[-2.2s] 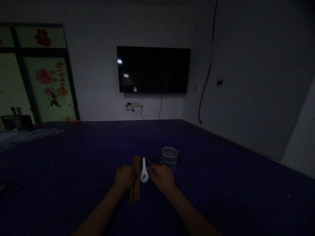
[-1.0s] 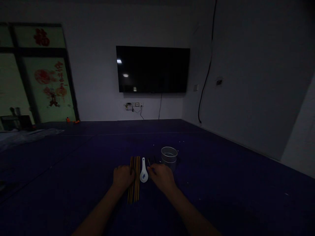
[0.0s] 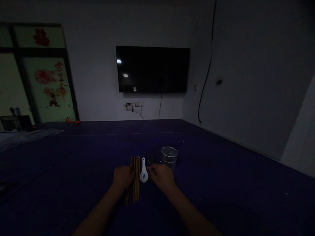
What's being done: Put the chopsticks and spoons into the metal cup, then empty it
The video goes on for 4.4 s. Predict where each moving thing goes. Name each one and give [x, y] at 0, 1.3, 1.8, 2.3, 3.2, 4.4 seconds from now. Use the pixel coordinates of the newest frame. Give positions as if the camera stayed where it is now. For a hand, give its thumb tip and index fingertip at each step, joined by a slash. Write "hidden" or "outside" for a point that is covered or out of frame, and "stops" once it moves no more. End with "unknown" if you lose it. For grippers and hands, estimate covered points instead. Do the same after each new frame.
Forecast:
pair of wooden chopsticks: [129, 180] [128, 181] [128, 181] [127, 181] [127, 181] [130, 170]
left hand: [133, 171]/[129, 176] [131, 171]/[128, 175] [131, 172]/[128, 175] [131, 172]/[128, 175] [131, 171]/[128, 175] [132, 156]/[133, 165]

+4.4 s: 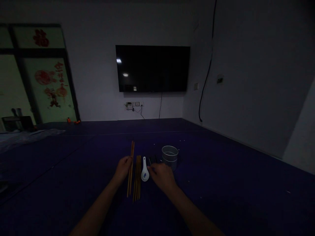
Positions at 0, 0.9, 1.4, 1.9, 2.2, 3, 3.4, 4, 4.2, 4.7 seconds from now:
pair of wooden chopsticks: [131, 169] [144, 172] [189, 143] [181, 143] [178, 143] [178, 149] stops
left hand: [133, 156]/[133, 164] [143, 161]/[145, 168] [145, 167]/[145, 167] [140, 166]/[140, 170] [140, 166]/[140, 172] [140, 167]/[140, 171] [140, 166]/[140, 170] [137, 169]/[135, 170] stops
right hand: [148, 167]/[150, 172] [141, 173]/[143, 181] [173, 150]/[170, 154] [174, 148]/[174, 151] [172, 150]/[172, 153] [170, 151]/[171, 151] [173, 146]/[178, 143] [168, 154]/[166, 146] [147, 169]/[146, 171] [140, 183]/[141, 183]

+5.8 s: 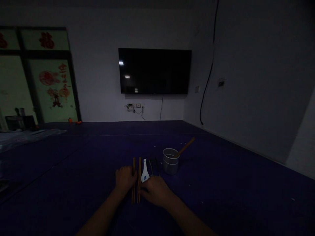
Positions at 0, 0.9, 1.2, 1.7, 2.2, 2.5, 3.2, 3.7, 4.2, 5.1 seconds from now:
pair of wooden chopsticks: [133, 180] [132, 182] [131, 182] [131, 182] [130, 182] [128, 172] [149, 182] [190, 148] [187, 148] [180, 149]
left hand: [136, 171]/[132, 174] [136, 172]/[133, 175] [134, 174]/[132, 175] [133, 175]/[132, 176] [132, 175]/[131, 176] [130, 165]/[131, 170] [151, 168]/[152, 178] [134, 162]/[134, 170] [135, 164]/[136, 172] [136, 165]/[136, 173]
right hand: [140, 193]/[141, 191] [139, 194]/[141, 192] [139, 193]/[141, 192] [140, 193]/[141, 192] [140, 194]/[141, 192] [140, 184]/[143, 187] [152, 159]/[151, 168] [192, 147]/[189, 150] [188, 146]/[186, 152] [177, 150]/[179, 154]

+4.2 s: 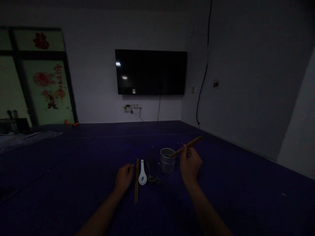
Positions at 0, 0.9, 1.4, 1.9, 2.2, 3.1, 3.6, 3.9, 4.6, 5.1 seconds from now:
pair of wooden chopsticks: [184, 148] [177, 149] stops
left hand: [133, 165]/[134, 173] [134, 166]/[134, 174] [136, 170]/[135, 175] [138, 174]/[135, 178] [137, 174]/[136, 177] [137, 173]/[135, 175] [138, 173]/[132, 177] [135, 173]/[132, 177] stops
right hand: [184, 146]/[183, 152] [174, 150]/[176, 154] [173, 151]/[174, 155] [184, 147]/[184, 148] [150, 165]/[151, 170] [136, 199]/[137, 196] stops

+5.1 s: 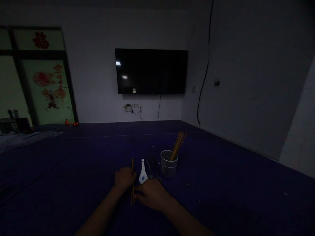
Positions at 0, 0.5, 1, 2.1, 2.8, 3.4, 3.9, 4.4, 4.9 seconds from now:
pair of wooden chopsticks: [133, 181] [133, 182] [139, 172] [153, 166] [150, 169] [150, 168] [156, 162] stops
left hand: [134, 174]/[132, 178] [134, 174]/[132, 178] [140, 165]/[140, 171] [151, 180]/[151, 180] [151, 180]/[154, 171] [151, 181]/[153, 169] [151, 180]/[152, 176] stops
right hand: [135, 198]/[137, 195] [135, 196]/[138, 194] [143, 167]/[141, 170] [152, 166]/[148, 166] [149, 166]/[145, 168] [146, 167]/[145, 169] [156, 159]/[151, 162] [155, 158]/[151, 163] [153, 162]/[150, 166]

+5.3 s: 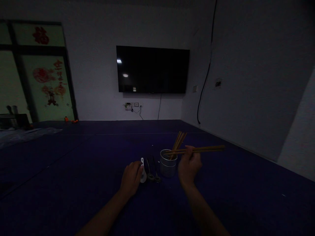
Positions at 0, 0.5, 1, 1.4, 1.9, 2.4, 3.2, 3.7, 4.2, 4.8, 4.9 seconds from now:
pair of wooden chopsticks: [193, 150] [180, 150] stops
white ceramic spoon: [143, 173] [143, 173] [143, 173] [143, 173] [143, 173] [143, 173] [143, 172] [143, 172] [143, 172] [148, 168] [150, 170]
left hand: [143, 167]/[144, 167] [142, 167]/[142, 169] [141, 170]/[142, 171] [141, 170]/[142, 171] [141, 171]/[142, 171] [141, 172]/[140, 174] [140, 172]/[139, 176] [141, 173]/[137, 178] [140, 173]/[138, 179] [144, 169]/[143, 172] [145, 170]/[144, 174]
right hand: [189, 148]/[184, 148] [175, 149]/[175, 154] [175, 148]/[180, 148] [180, 148]/[186, 144] [183, 149]/[186, 143] [146, 167]/[143, 162] [150, 178]/[151, 179] [149, 178]/[151, 180] [149, 178]/[151, 179] [152, 159]/[150, 157] [154, 157]/[151, 159]

